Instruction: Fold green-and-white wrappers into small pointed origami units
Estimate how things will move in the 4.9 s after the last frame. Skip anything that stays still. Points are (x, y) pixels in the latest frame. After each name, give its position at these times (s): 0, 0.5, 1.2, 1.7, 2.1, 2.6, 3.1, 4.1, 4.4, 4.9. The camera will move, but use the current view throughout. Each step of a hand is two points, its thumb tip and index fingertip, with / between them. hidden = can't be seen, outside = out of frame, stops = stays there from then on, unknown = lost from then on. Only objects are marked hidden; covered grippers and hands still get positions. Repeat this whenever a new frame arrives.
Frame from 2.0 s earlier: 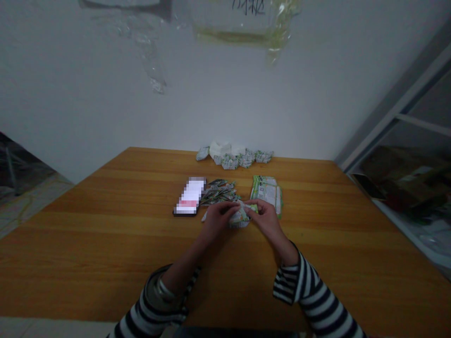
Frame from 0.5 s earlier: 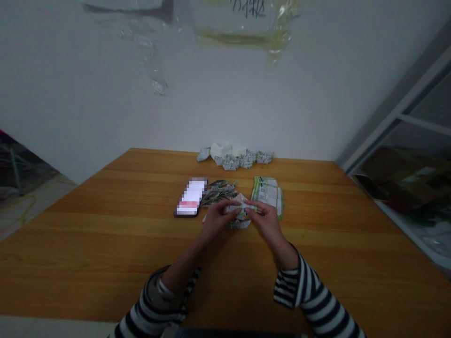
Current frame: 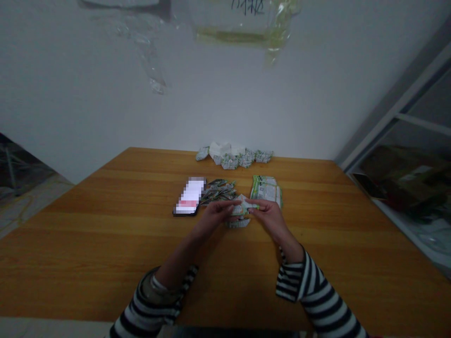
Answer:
left hand: (237, 209)/(240, 203) (239, 212)/(238, 201) (238, 213)/(242, 209) (240, 210)/(243, 208) (242, 210)/(246, 213) (244, 212)/(249, 213) (240, 217)/(239, 208) (237, 205)/(241, 201) (242, 215)/(243, 213) (240, 217)/(239, 218)
right hand: (248, 210)/(246, 201) (246, 212)/(245, 202) (247, 209)/(244, 210) (249, 205)/(247, 203) (247, 209)/(247, 193) (248, 209)/(248, 192) (236, 218)/(238, 194) (241, 211)/(241, 205) (246, 210)/(246, 203) (243, 215)/(245, 200)

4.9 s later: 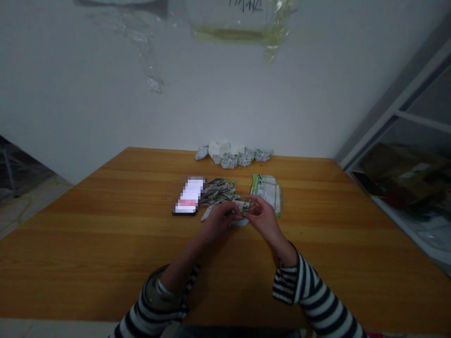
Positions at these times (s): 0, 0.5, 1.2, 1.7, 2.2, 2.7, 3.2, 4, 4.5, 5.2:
left hand: (240, 216)/(239, 217) (240, 209)/(237, 192) (240, 212)/(238, 199) (243, 213)/(238, 201) (244, 214)/(239, 196) (235, 212)/(241, 200) (239, 214)/(246, 204) (238, 206)/(239, 212) (238, 206)/(241, 209) (238, 213)/(239, 205)
right hand: (243, 214)/(245, 199) (249, 207)/(247, 209) (244, 209)/(245, 199) (244, 206)/(243, 206) (248, 203)/(245, 204) (239, 211)/(238, 210) (242, 208)/(241, 213) (247, 207)/(246, 208) (248, 206)/(245, 204) (247, 210)/(244, 208)

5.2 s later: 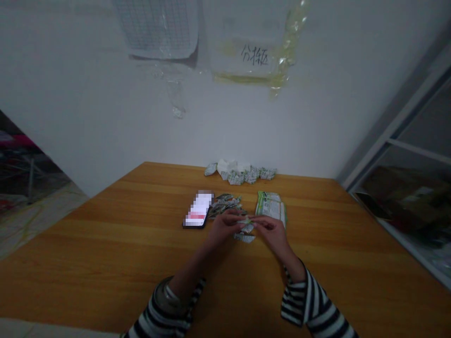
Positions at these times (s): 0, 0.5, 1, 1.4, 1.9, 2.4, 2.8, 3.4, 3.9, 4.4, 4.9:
left hand: (246, 227)/(246, 219) (245, 230)/(245, 220) (246, 227)/(246, 225) (247, 230)/(248, 219) (244, 222)/(244, 223) (247, 219)/(244, 211) (244, 218)/(246, 216) (244, 221)/(243, 225) (242, 219)/(240, 226) (242, 221)/(240, 226) (243, 221)/(239, 215)

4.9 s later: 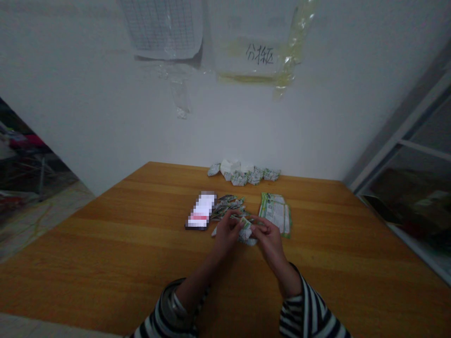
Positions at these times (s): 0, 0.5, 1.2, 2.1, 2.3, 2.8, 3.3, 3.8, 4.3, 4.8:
left hand: (246, 223)/(243, 217) (248, 224)/(248, 213) (243, 219)/(247, 220) (250, 223)/(247, 226) (246, 222)/(246, 226) (247, 221)/(246, 225) (248, 227)/(251, 220) (252, 234)/(256, 223) (245, 228)/(249, 216) (247, 220)/(250, 219)
right hand: (252, 226)/(250, 218) (254, 225)/(251, 220) (245, 234)/(244, 214) (259, 220)/(259, 229) (254, 224)/(254, 225) (256, 222)/(254, 225) (256, 223)/(259, 220) (253, 230)/(248, 215) (252, 231)/(247, 230) (253, 229)/(247, 227)

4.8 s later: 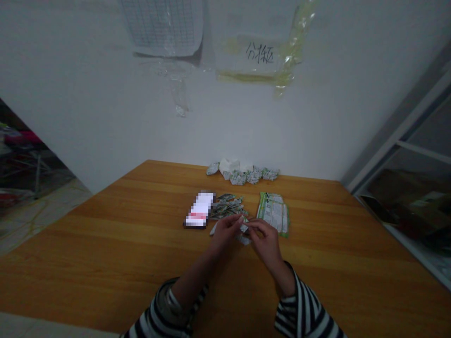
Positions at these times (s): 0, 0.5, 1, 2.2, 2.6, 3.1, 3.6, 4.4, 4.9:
green-and-white paper wrapper: (245, 226) (247, 224) (245, 224) (249, 222) (243, 223) (244, 226) (244, 221) (254, 224) (253, 226)
left hand: (245, 219)/(248, 218) (246, 221)/(248, 217) (245, 224)/(247, 225) (241, 217)/(243, 220) (237, 216)/(241, 214) (244, 221)/(243, 214) (244, 221)/(239, 219) (246, 231)/(252, 231) (249, 231)/(255, 230)
right hand: (250, 228)/(245, 226) (247, 226)/(251, 220) (249, 225)/(247, 222) (260, 219)/(258, 219) (253, 225)/(246, 223) (250, 230)/(247, 227) (248, 229)/(249, 209) (251, 227)/(247, 215) (255, 224)/(247, 221)

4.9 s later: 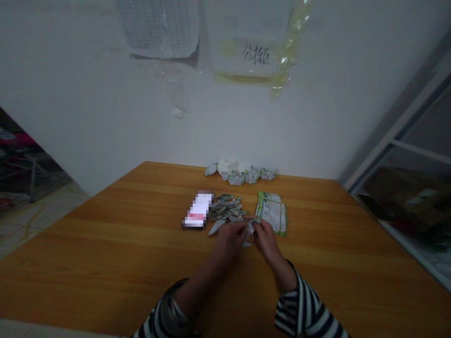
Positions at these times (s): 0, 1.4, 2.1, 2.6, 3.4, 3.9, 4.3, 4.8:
green-and-white paper wrapper: (252, 225) (252, 224) (251, 224) (248, 226) (245, 230) (247, 227) (247, 225) (241, 230)
left hand: (248, 231)/(254, 229) (247, 224)/(247, 229) (246, 225)/(249, 222) (243, 224)/(246, 225) (245, 229)/(247, 233) (242, 225)/(244, 232) (240, 221)/(242, 216) (224, 211)/(222, 201)
right hand: (254, 223)/(246, 221) (251, 228)/(246, 213) (253, 223)/(248, 221) (254, 224)/(249, 223) (249, 227)/(245, 230) (255, 222)/(255, 230) (257, 220)/(254, 218) (269, 225)/(268, 212)

